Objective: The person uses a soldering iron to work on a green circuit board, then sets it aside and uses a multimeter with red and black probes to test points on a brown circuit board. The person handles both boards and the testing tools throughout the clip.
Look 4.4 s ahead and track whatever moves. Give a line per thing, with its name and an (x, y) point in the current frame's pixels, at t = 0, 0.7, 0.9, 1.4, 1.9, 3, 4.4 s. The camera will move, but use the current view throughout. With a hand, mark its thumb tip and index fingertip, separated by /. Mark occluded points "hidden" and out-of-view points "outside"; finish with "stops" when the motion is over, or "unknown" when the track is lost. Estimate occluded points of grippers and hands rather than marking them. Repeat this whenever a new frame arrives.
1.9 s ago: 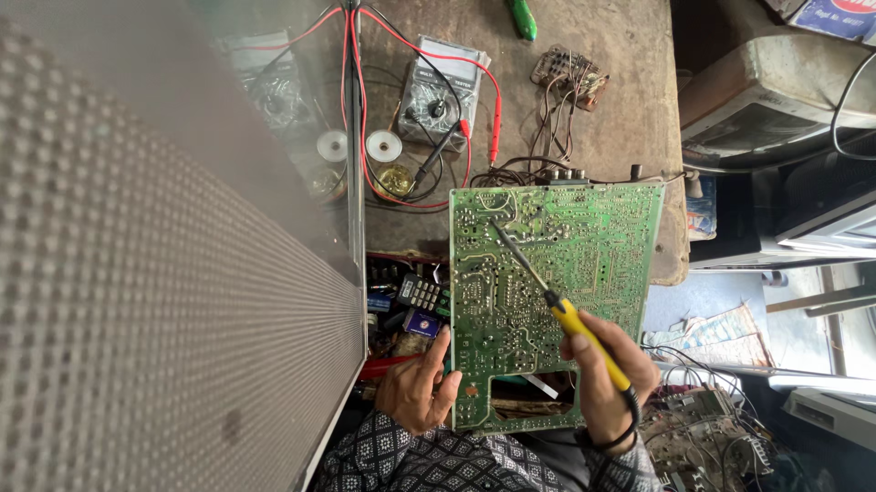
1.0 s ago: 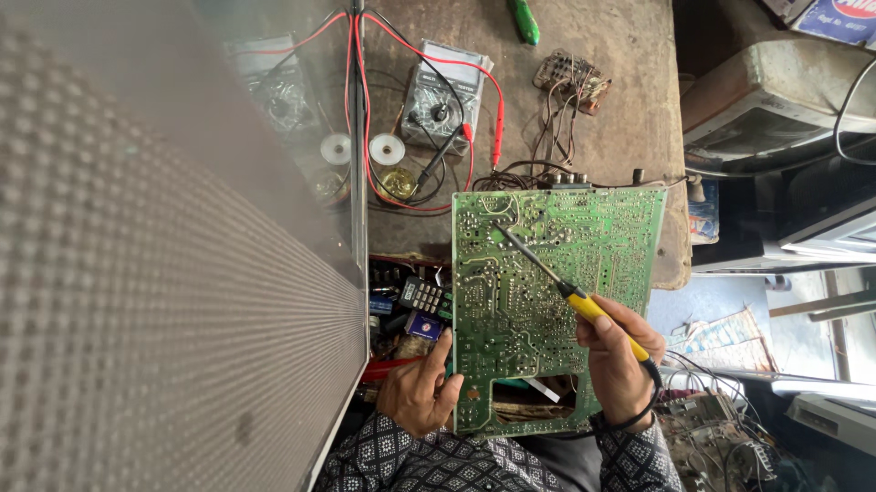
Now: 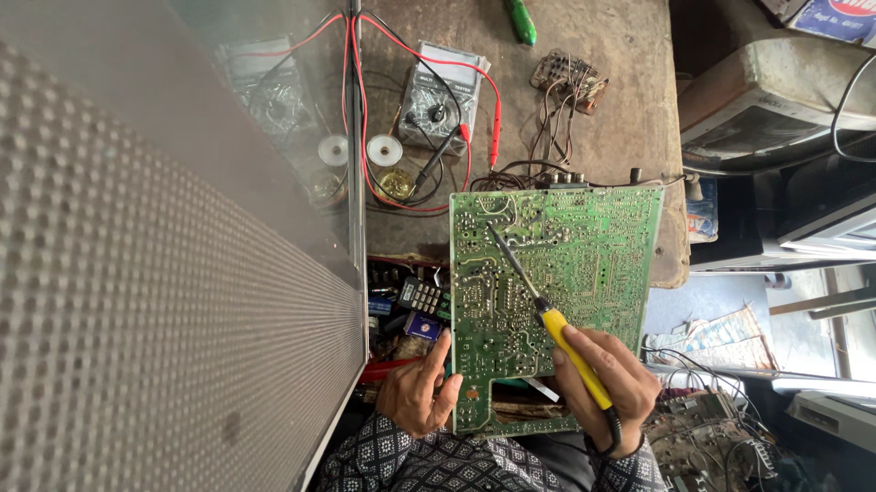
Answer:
yellow-handled soldering iron: (550, 317) (580, 328) (564, 320) (568, 312) (559, 316) stops
right hand: (558, 345)/(571, 324) (592, 354)/(602, 338) (575, 347)/(585, 324) (589, 337)/(588, 315) (574, 344)/(580, 322) (578, 340)/(580, 317) (582, 340)/(581, 317)

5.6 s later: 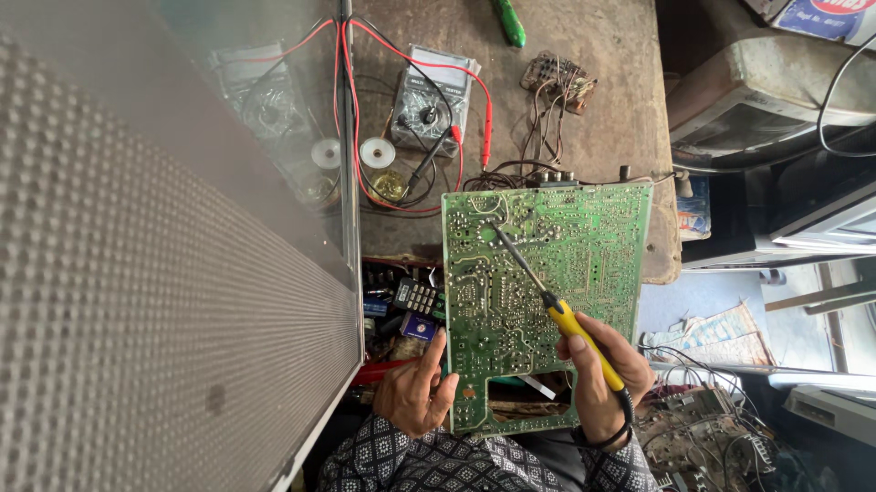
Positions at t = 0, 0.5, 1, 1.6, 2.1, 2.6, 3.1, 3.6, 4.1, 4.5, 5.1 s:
yellow-handled soldering iron: (558, 310) (572, 296) (564, 314) (532, 321) (562, 325) (553, 319) (563, 311) stops
right hand: (580, 336)/(583, 314) (602, 316)/(594, 297) (576, 340)/(585, 323) (534, 348)/(544, 329) (571, 351)/(579, 337) (566, 342)/(577, 321) (582, 334)/(585, 313) (576, 336)/(582, 313) (584, 332)/(583, 312) stops

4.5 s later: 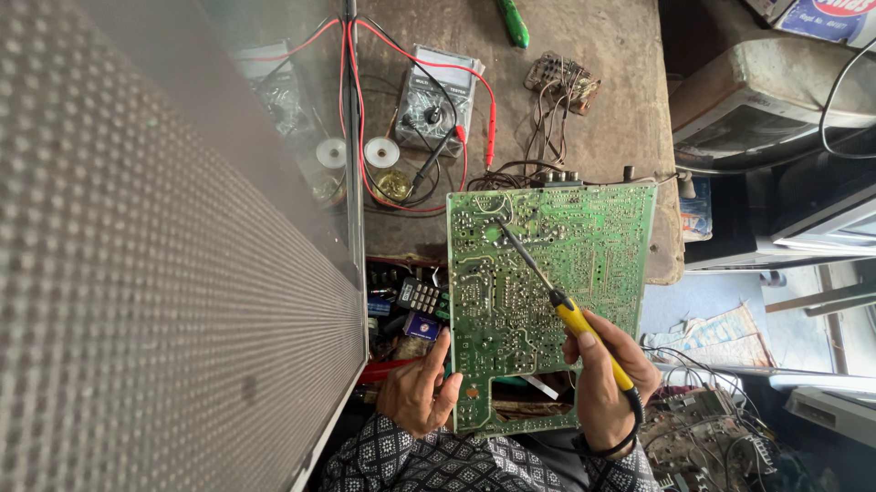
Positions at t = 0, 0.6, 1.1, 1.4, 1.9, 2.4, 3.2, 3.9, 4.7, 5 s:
yellow-handled soldering iron: (567, 310) (567, 308) (576, 312) (552, 318) (547, 319) (557, 313) (564, 308) stops
left hand: (457, 371)/(446, 330) (454, 371)/(443, 330) (457, 371)/(446, 331) (457, 374)/(446, 332) (459, 374)/(449, 331) (455, 370)/(443, 334) (466, 201)/(426, 166) (460, 206)/(468, 206) (483, 228)/(476, 212) (479, 223)/(475, 213)
right hand: (588, 331)/(586, 311) (589, 332)/(586, 312) (594, 335)/(597, 317) (563, 347)/(572, 327) (552, 343)/(562, 325) (575, 338)/(583, 316) (583, 329)/(585, 309) (587, 338)/(593, 317) (592, 330)/(587, 309) (593, 331)/(589, 310)

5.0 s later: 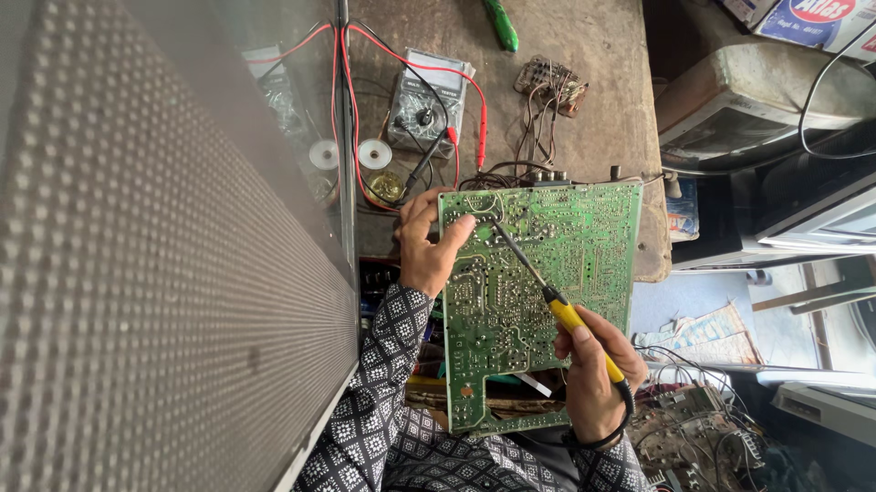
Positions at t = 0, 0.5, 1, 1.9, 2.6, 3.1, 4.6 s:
yellow-handled soldering iron: (560, 306) (558, 306) (558, 306) (554, 310) (552, 310) (583, 348) (542, 336)
left hand: (471, 223)/(467, 214) (466, 220)/(466, 210) (468, 220)/(468, 211) (466, 220)/(467, 209) (467, 219)/(467, 209) (441, 206)/(452, 200) (446, 207)/(457, 208)
right hand: (584, 328)/(580, 307) (581, 328)/(578, 307) (582, 329)/(579, 308) (573, 337)/(576, 315) (568, 335)/(572, 313) (597, 377)/(606, 360) (551, 358)/(559, 339)

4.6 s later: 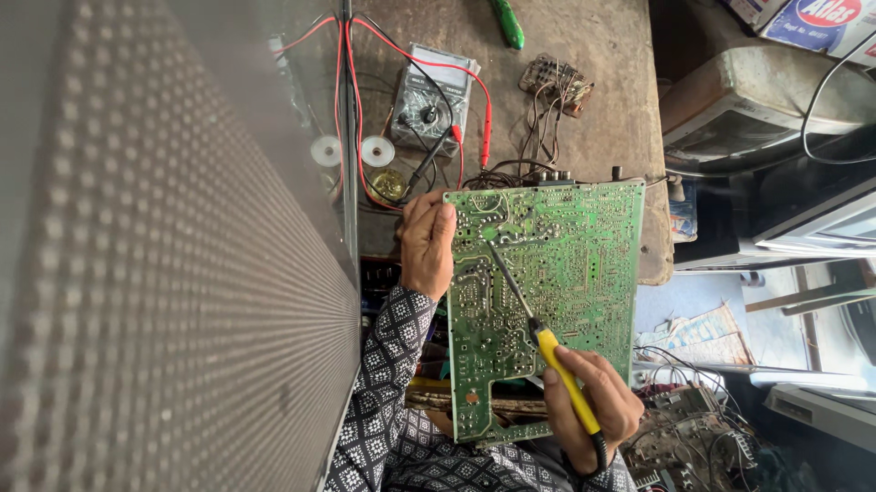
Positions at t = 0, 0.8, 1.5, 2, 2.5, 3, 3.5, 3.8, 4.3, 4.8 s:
yellow-handled soldering iron: (545, 339) (555, 319) (562, 340) (550, 323) (564, 304) (581, 323) (552, 349) (553, 340) (541, 345) (542, 344)
right hand: (553, 361)/(562, 342) (583, 341)/(576, 325) (576, 362)/(580, 349) (570, 350)/(575, 329) (593, 325)/(586, 307) (600, 343)/(601, 333) (563, 377)/(573, 353) (564, 366)/(574, 345) (545, 375)/(553, 354) (542, 375)/(555, 353)

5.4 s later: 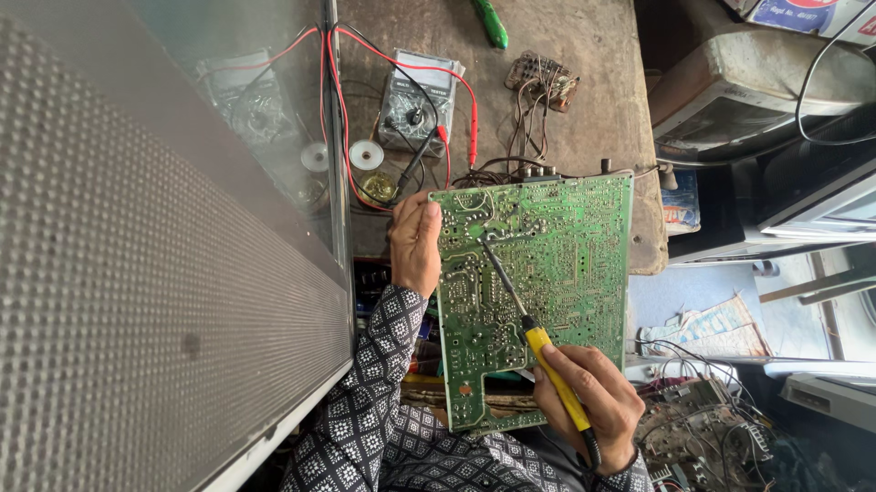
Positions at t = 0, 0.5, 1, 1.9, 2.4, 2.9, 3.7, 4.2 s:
yellow-handled soldering iron: (535, 335) (534, 336) (564, 327) (565, 304) (570, 291) (568, 298) (545, 321) (544, 323)
right hand: (538, 366)/(547, 346) (536, 366)/(543, 346) (580, 352)/(582, 337) (593, 327)/(583, 307) (600, 309)/(592, 290) (592, 318)/(591, 299) (557, 355)/(557, 329) (557, 359)/(558, 330)

